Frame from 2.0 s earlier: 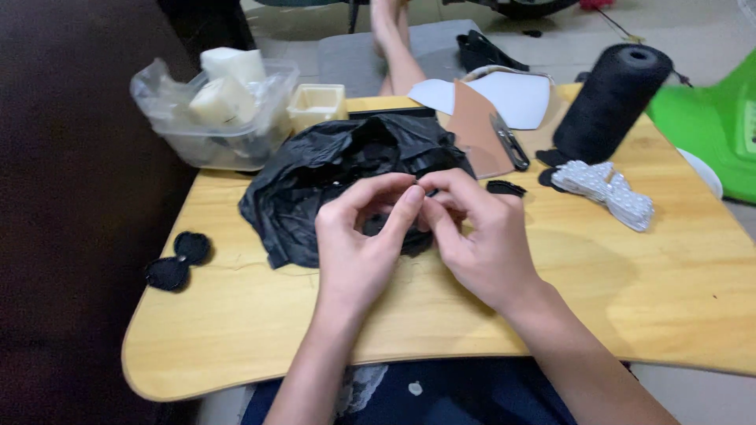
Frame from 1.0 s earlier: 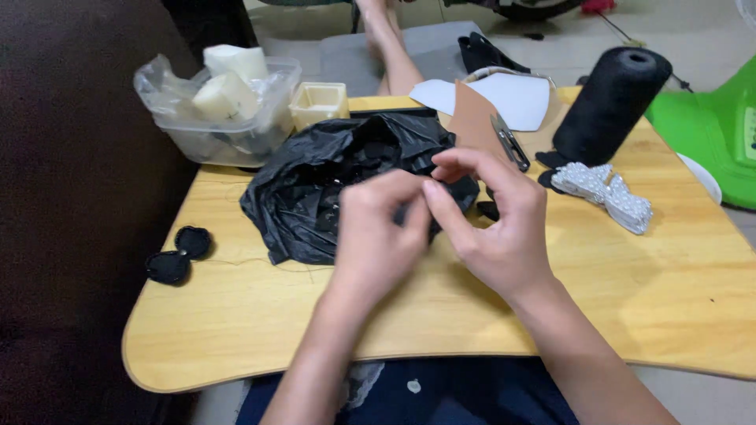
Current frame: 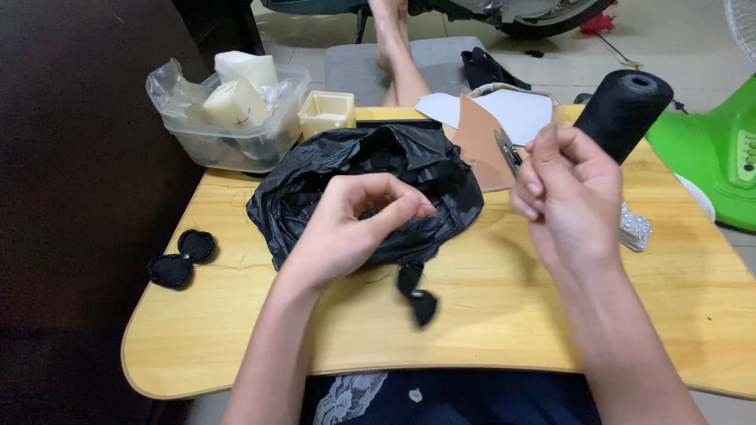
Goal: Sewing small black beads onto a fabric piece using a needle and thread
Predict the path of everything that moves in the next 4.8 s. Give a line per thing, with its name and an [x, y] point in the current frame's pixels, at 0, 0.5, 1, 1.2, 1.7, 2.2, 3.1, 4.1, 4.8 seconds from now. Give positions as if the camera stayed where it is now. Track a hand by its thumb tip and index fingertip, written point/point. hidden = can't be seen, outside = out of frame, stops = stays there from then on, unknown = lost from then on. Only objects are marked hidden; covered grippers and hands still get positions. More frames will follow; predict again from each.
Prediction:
black beaded fabric bow: [417, 293] [376, 209] [383, 209] [386, 209] [393, 208] [381, 179] [410, 205] [411, 194] [406, 192]
sewing needle with thread: [552, 118] [551, 129] [503, 148] [484, 156] [437, 175] [419, 200] [428, 210] stops
left hand: [416, 202]/[428, 214] [399, 186]/[401, 199] [404, 194]/[412, 209] [401, 203]/[404, 214] [411, 225]/[414, 200] [392, 180]/[379, 172] [402, 215]/[396, 185] [428, 226]/[425, 230] [423, 222]/[417, 229]
right hand: [545, 131]/[534, 146] [543, 142]/[539, 160] [402, 187]/[389, 190] [411, 210]/[411, 230] [444, 181]/[436, 191] [430, 207]/[421, 211] [440, 220]/[431, 219] [439, 210]/[431, 205] [436, 219]/[439, 207]

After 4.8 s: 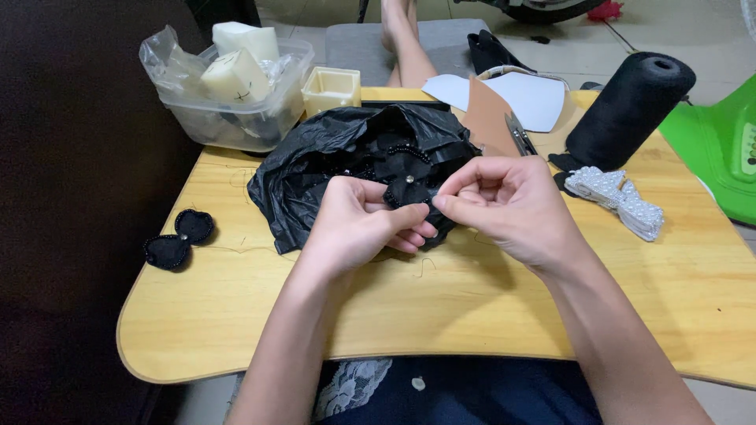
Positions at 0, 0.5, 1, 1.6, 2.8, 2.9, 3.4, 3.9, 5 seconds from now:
black beaded fabric bow: [410, 179] [422, 176] [418, 173] [404, 169] [342, 145] [356, 146] [372, 151] [375, 153] [383, 156]
sewing needle with thread: [432, 196] [433, 198] [430, 194] [444, 175] [424, 158] [422, 156] [400, 181] [401, 182] [407, 182]
left hand: [427, 211]/[420, 218] [425, 209]/[426, 211] [422, 201]/[427, 207] [405, 195]/[409, 202] [357, 173]/[361, 178] [373, 173]/[378, 177] [388, 176]/[395, 177] [392, 173]/[391, 172] [397, 177]/[399, 175]
right hand: [439, 208]/[444, 196] [436, 206]/[438, 195] [437, 198]/[435, 188] [450, 180]/[450, 169] [446, 160]/[451, 174] [427, 170]/[425, 187] [409, 191]/[404, 200] [410, 191]/[402, 196] [410, 189]/[403, 194]

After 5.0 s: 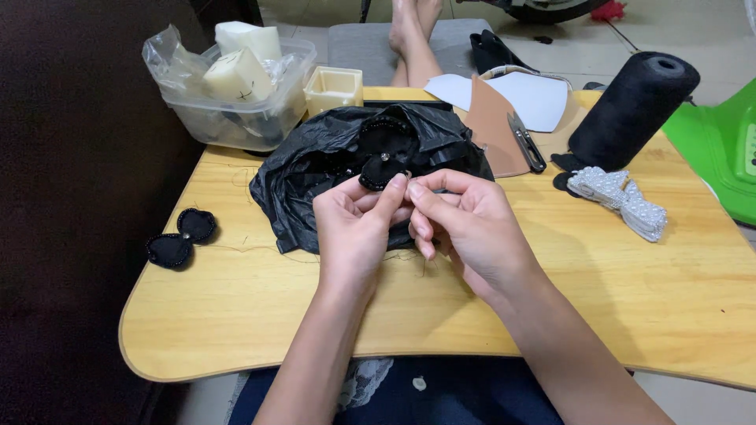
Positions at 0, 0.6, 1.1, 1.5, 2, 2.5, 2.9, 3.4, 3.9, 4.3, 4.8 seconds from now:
black beaded fabric bow: [385, 156] [378, 155] [380, 156] [383, 156] [385, 157] [387, 164] [340, 151] [348, 159] [351, 164] [336, 163] [331, 205]
sewing needle with thread: [409, 182] [407, 184] [408, 184] [410, 182] [407, 178] [453, 152] [486, 132] [524, 110] [565, 115] [558, 119] [543, 103]
left hand: [399, 177]/[401, 175] [396, 176]/[397, 175] [396, 177]/[397, 177] [397, 176]/[400, 175] [400, 177]/[398, 171] [402, 183]/[402, 181] [363, 169]/[381, 163] [360, 181]/[375, 174] [357, 191]/[372, 191] [343, 190]/[354, 191] [352, 206]/[350, 200]
right hand: [413, 189]/[405, 194] [412, 190]/[405, 197] [415, 191]/[408, 199] [414, 190]/[408, 197] [410, 189]/[403, 196] [390, 171]/[412, 190] [393, 132]/[379, 155] [521, 106]/[513, 109] [576, 117]/[562, 119] [561, 120]/[547, 125] [543, 103]/[532, 114]

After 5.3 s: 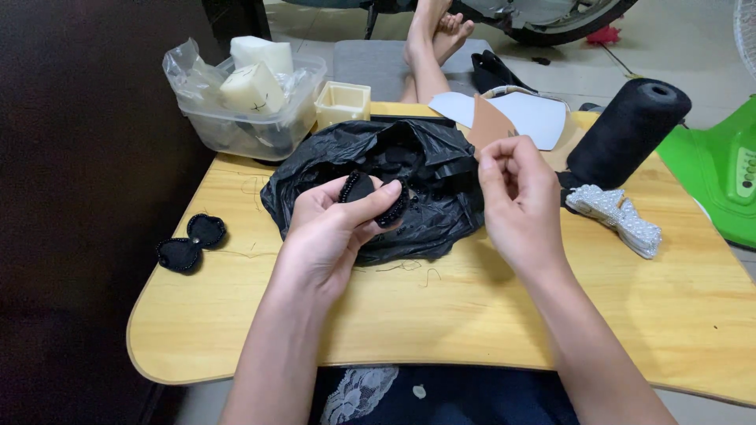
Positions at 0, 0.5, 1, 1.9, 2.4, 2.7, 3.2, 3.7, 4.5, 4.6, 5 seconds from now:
black beaded fabric bow: [374, 199] [377, 203] [381, 203] [386, 203] stops
sewing needle with thread: [498, 143] [453, 166] [426, 188] [424, 192] [424, 192] [423, 192] [424, 193] [423, 192] [421, 186] [421, 185] [464, 167]
left hand: [397, 190]/[386, 194] [402, 190]/[391, 187] [408, 195]/[397, 190] [406, 192]/[399, 185] [405, 193]/[401, 186] [406, 192]/[402, 186] [406, 193]/[401, 188] [408, 195]/[402, 190] [407, 192]/[403, 188] [408, 191]/[402, 188] [416, 200]/[403, 192]
right hand: [490, 159]/[479, 161] [456, 164]/[452, 163] [432, 180]/[434, 182] [424, 189]/[427, 186] [422, 186]/[424, 184] [426, 188]/[428, 185] [427, 187]/[431, 184] [427, 190]/[428, 186] [421, 193]/[423, 180] [423, 189]/[424, 177] [421, 198]/[427, 184]

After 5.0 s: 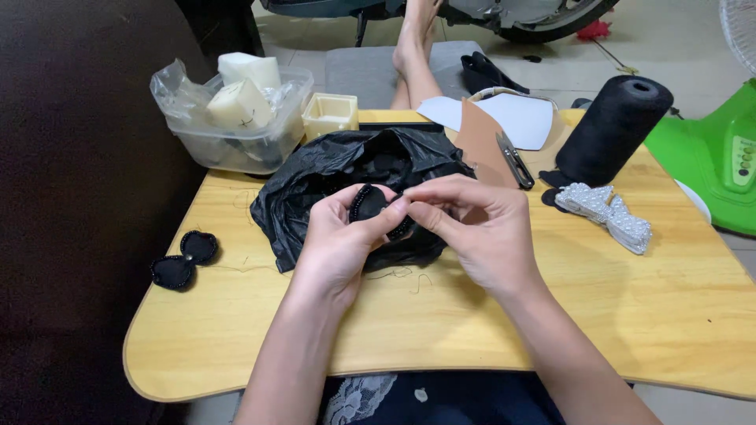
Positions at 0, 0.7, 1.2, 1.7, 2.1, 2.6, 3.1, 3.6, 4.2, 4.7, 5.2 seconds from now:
black beaded fabric bow: [380, 213] [322, 197] [364, 205] [363, 208] [365, 210] [372, 214] [373, 214] [373, 213] [380, 213] [392, 221] [363, 245]
sewing needle with thread: [449, 173] [527, 137] [411, 200] [406, 211] [405, 208] [409, 208] [409, 209] [409, 204] [414, 201] [433, 181] [545, 147]
left hand: [404, 207]/[392, 200] [337, 206]/[327, 195] [394, 206]/[379, 186] [392, 209]/[380, 188] [392, 208]/[382, 194] [400, 212]/[388, 198] [403, 210]/[391, 195] [401, 208]/[395, 193] [409, 217]/[409, 201] [413, 232]/[420, 218] [387, 253]/[391, 239]
right hand: [407, 206]/[412, 191] [523, 149]/[519, 146] [420, 203]/[413, 201] [424, 220]/[414, 218] [424, 218]/[412, 216] [423, 218]/[413, 216] [424, 218]/[413, 217] [423, 215]/[412, 217] [421, 202]/[422, 200] [436, 188]/[428, 191] [550, 147]/[538, 151]

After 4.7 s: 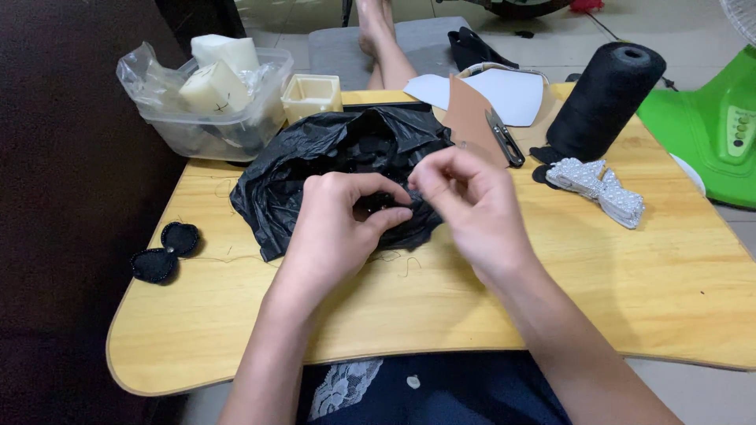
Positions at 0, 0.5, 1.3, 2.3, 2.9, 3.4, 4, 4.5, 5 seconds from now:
black beaded fabric bow: [376, 204] [348, 231] [348, 236] [371, 197] [385, 197] [382, 199] [381, 198] [352, 239] [353, 203]
sewing needle with thread: [417, 162] [533, 123] [538, 120] [404, 185] [426, 171] [420, 174] [420, 172] [441, 153] [422, 169]
left hand: [398, 215]/[404, 201] [373, 238]/[377, 224] [381, 238]/[377, 223] [354, 160]/[381, 170] [383, 172]/[393, 174] [398, 174]/[396, 178] [389, 165]/[389, 170] [377, 236]/[378, 236] [353, 183]/[359, 177]
right hand: [420, 169]/[412, 173] [539, 123]/[526, 128] [540, 117]/[525, 126] [401, 200]/[398, 202] [416, 187]/[404, 198] [407, 193]/[407, 203] [409, 196]/[407, 197] [437, 162]/[438, 163] [428, 175]/[428, 173]

